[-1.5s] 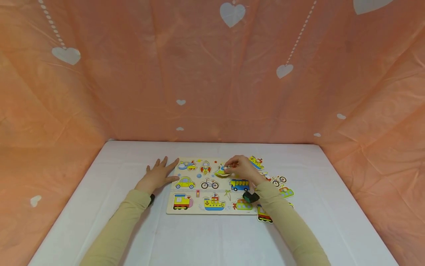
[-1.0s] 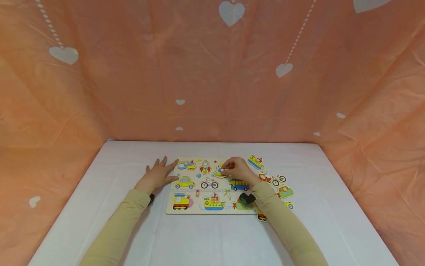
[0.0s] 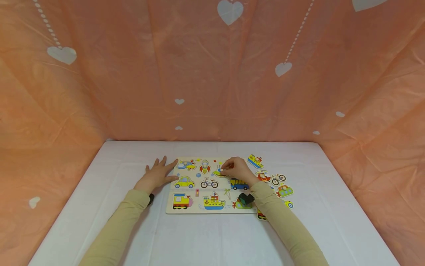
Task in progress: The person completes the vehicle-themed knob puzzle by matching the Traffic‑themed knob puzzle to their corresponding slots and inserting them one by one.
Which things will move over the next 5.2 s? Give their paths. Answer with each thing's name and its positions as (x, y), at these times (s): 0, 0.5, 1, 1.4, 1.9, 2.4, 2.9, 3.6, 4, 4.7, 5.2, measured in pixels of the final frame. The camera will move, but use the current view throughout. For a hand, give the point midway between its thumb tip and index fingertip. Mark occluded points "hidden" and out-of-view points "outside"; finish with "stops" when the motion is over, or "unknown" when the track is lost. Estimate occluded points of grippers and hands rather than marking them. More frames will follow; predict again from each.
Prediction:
right hand: (218, 172) (218, 172) (221, 170) (228, 169) (239, 168) (252, 168) (258, 171) (259, 175) (259, 176) (259, 175) (257, 171)

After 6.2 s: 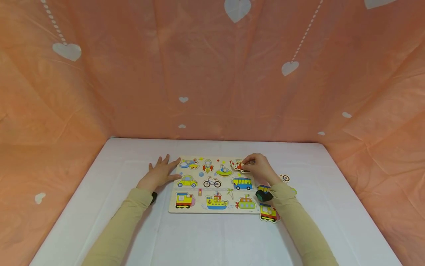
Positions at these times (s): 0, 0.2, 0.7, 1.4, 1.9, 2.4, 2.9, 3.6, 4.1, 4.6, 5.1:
right hand: (239, 166) (238, 165) (236, 165) (236, 165) (236, 166) (240, 164) (255, 162) (269, 171) (274, 180) (278, 191) (284, 202)

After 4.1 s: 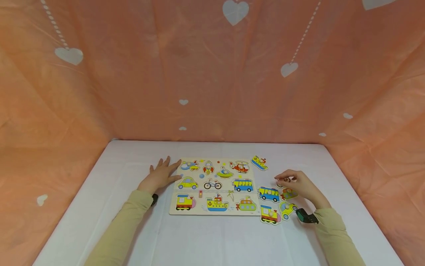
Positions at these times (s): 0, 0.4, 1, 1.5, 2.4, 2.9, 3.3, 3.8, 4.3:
yellow car puzzle piece: (288, 211) (288, 211) (288, 211) (288, 211) (288, 209) (288, 206) (275, 194) (256, 185) (235, 178)
right hand: (274, 181) (279, 193) (284, 204) (285, 207) (285, 208) (286, 204) (273, 193) (255, 184) (234, 176)

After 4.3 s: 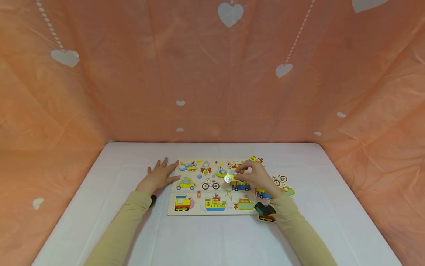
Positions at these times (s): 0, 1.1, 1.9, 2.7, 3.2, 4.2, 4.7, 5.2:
yellow car puzzle piece: (233, 177) (201, 177) (188, 183) (187, 183) stops
right hand: (232, 175) (199, 176) (187, 180) (185, 182) (183, 183) (182, 183) (183, 183) (187, 180)

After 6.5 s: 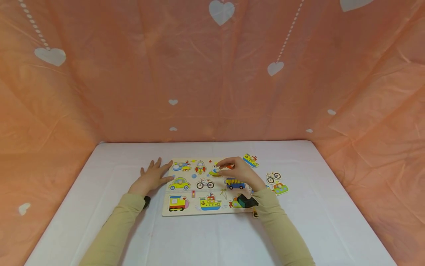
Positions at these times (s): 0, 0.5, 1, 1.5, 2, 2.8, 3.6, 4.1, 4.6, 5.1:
right hand: (215, 170) (228, 170) (248, 164) (263, 167) (272, 173) (272, 178) (269, 178) (270, 178) (271, 176) (263, 175)

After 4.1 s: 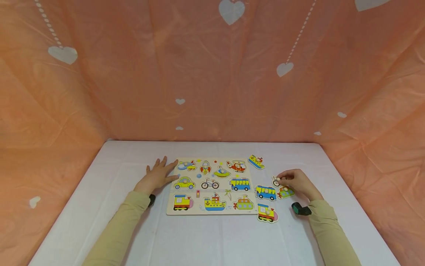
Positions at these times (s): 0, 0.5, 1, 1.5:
bicycle puzzle piece: (280, 180) (279, 178) (272, 177) hidden

